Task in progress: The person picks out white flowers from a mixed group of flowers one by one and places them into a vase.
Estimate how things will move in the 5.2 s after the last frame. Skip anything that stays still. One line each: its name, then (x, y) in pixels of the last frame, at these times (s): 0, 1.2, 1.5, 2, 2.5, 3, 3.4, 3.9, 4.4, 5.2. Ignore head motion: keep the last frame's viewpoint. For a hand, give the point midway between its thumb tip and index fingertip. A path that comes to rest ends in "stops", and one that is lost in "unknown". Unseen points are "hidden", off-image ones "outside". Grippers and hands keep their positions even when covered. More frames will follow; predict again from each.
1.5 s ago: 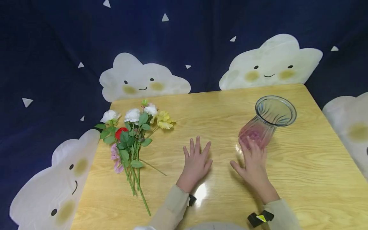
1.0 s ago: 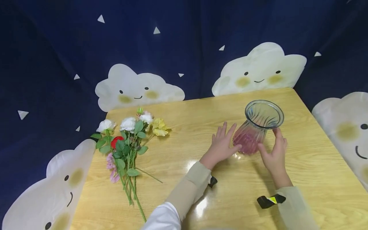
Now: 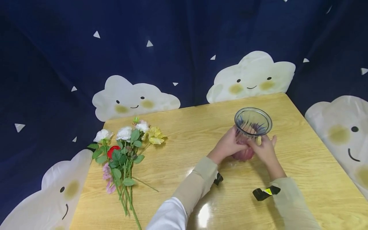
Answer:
pink and blue glass vase: (248, 134) (225, 147) stops
long-stemmed white rose: (113, 165) (113, 165) (113, 165) (113, 165) (113, 165) (113, 165) (113, 165) (109, 165) (108, 164) (112, 135)
left hand: (249, 135) (225, 148) (221, 149) (189, 152) (159, 155) (134, 161) (115, 174) (114, 180) (112, 178) (118, 155)
right hand: (252, 132) (230, 145) stops

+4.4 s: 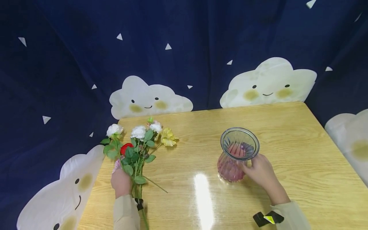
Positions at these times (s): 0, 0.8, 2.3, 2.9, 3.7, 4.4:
long-stemmed white rose: (121, 161) (127, 133) (188, 77) (213, 57) (224, 49) (231, 92)
left hand: (123, 175) (131, 153) (185, 120) (208, 110) (227, 101) (234, 125)

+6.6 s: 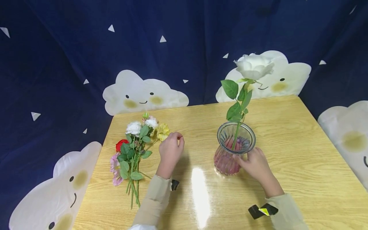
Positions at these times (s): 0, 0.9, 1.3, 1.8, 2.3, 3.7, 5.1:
white flower sprig with two blooms and a bud: (136, 153) (136, 153) (136, 153) (136, 153) (136, 153) (140, 151) (146, 115)
left hand: (183, 138) (162, 148) (151, 153) (137, 160) (133, 167) (136, 167) (146, 133)

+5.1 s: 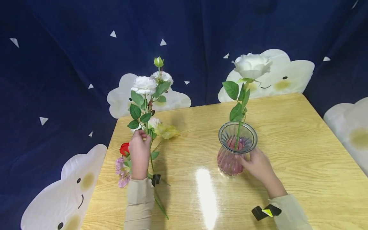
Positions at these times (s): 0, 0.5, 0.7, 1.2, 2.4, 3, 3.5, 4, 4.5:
white flower sprig with two blooms and a bud: (147, 117) (163, 98) (173, 93) (195, 82) (207, 65) (236, 81) (246, 97) (261, 124) (261, 124)
left hand: (148, 134) (163, 122) (172, 119) (192, 114) (207, 103) (229, 111) (234, 125) (227, 127) (214, 130)

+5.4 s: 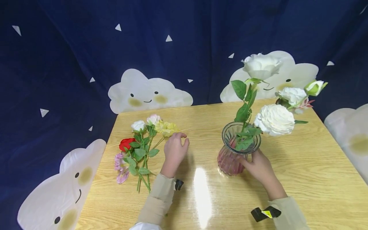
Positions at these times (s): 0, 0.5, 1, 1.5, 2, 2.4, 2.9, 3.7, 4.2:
shorter white rose with dark leaves: (143, 152) (143, 152) (143, 152) (143, 152) (143, 152) (143, 152) (143, 153) (152, 136) (160, 124)
left hand: (188, 138) (180, 142) (168, 146) (161, 150) (154, 156) (146, 160) (147, 165) (150, 150) (157, 136)

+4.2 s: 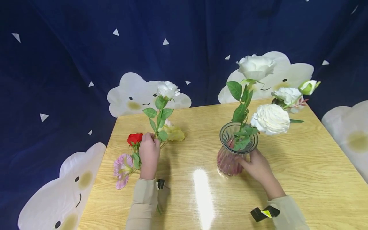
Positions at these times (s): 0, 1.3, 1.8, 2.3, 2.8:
shorter white rose with dark leaves: (158, 126) (199, 87) (206, 75) (207, 77) (239, 102)
left hand: (156, 138) (200, 118) (211, 114) (223, 108) (233, 125)

